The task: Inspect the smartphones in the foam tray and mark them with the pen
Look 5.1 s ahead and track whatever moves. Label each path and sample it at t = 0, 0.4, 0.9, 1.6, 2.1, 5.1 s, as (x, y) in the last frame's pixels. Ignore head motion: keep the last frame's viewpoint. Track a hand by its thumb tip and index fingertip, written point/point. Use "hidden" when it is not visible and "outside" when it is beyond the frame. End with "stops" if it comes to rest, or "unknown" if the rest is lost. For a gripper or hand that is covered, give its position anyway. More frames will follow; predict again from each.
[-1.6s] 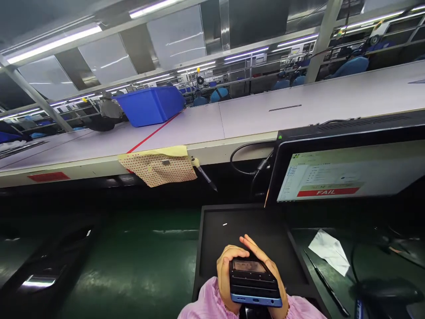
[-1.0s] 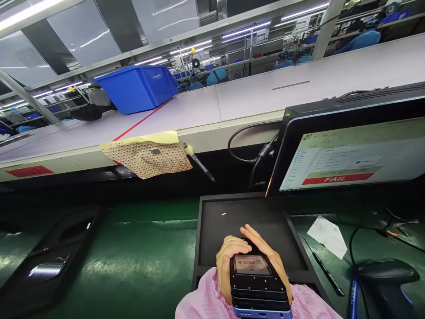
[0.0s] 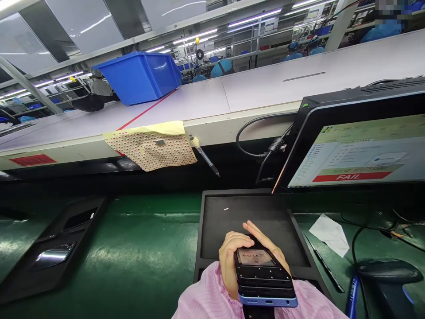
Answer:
blue-edged smartphone: (267, 298) (265, 295) (257, 261) (234, 284) hidden hidden
smartphone with purple wallpaper: (266, 288) (265, 286) (255, 249) (233, 265) (210, 281) hidden
black smartphone: (260, 264) (259, 264) (254, 243) (230, 265) (205, 288) hidden
left hand: (227, 252)/(254, 248) (228, 251)/(253, 247) (229, 236)/(250, 241) (220, 242)/(221, 229) (233, 318)/(239, 255) (236, 318)/outside
right hand: (274, 247)/(247, 228) (274, 247)/(247, 228) (269, 237)/(248, 225) (243, 236)/(246, 233) (280, 283)/(267, 302) (321, 309)/outside

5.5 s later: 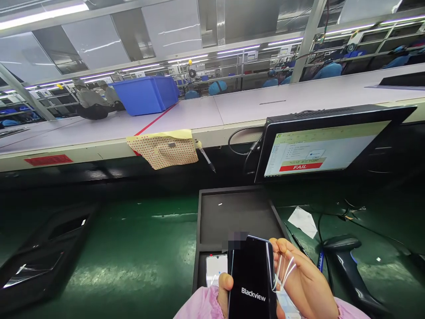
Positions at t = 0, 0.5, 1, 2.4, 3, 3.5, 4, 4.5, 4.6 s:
blue-edged smartphone: (252, 284) (254, 278) (268, 266) (257, 214) stops
left hand: (235, 274)/(279, 288) (233, 273)/(275, 282) (239, 259)/(266, 263) (220, 240)/(256, 259) (218, 242)/(256, 258) (219, 243)/(258, 264) (218, 243)/(258, 266) (220, 239)/(256, 255) (223, 238)/(257, 252)
right hand: (283, 246)/(283, 253) (284, 246)/(275, 234) (274, 240)/(275, 249) (235, 228)/(232, 232) (264, 234)/(264, 240) (266, 232)/(265, 238) (267, 233)/(266, 238) (261, 232)/(252, 234) (251, 240)/(249, 249)

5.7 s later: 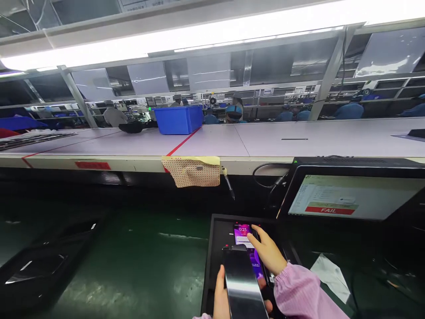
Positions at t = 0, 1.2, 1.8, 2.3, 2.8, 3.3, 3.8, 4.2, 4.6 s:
black smartphone: (243, 285) outside outside (248, 303) (234, 268) (225, 247) stops
blue pen: outside outside outside outside outside outside outside (323, 304) (260, 275)
left hand: (226, 264)/(266, 284) (241, 278)/(287, 316) (242, 278)/(285, 318) (228, 260)/(264, 284) unknown
right hand: (247, 234)/(245, 229) (283, 270)/(284, 278) (288, 264)/(287, 270) (344, 271)/(326, 249) (391, 303)/(360, 274) outside unknown

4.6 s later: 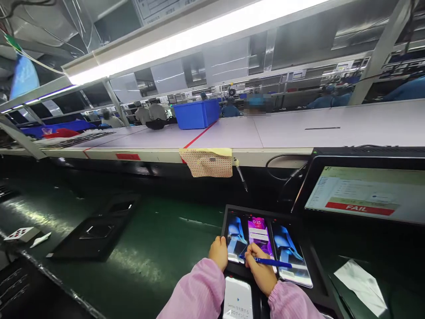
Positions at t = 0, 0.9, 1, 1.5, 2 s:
blue pen: (269, 262) (301, 267) (296, 264) (314, 271) (329, 277)
right hand: (245, 250)/(250, 259) (272, 252)/(282, 267) (271, 254)/(280, 268) (282, 253)/(291, 270) (304, 264)/(317, 280)

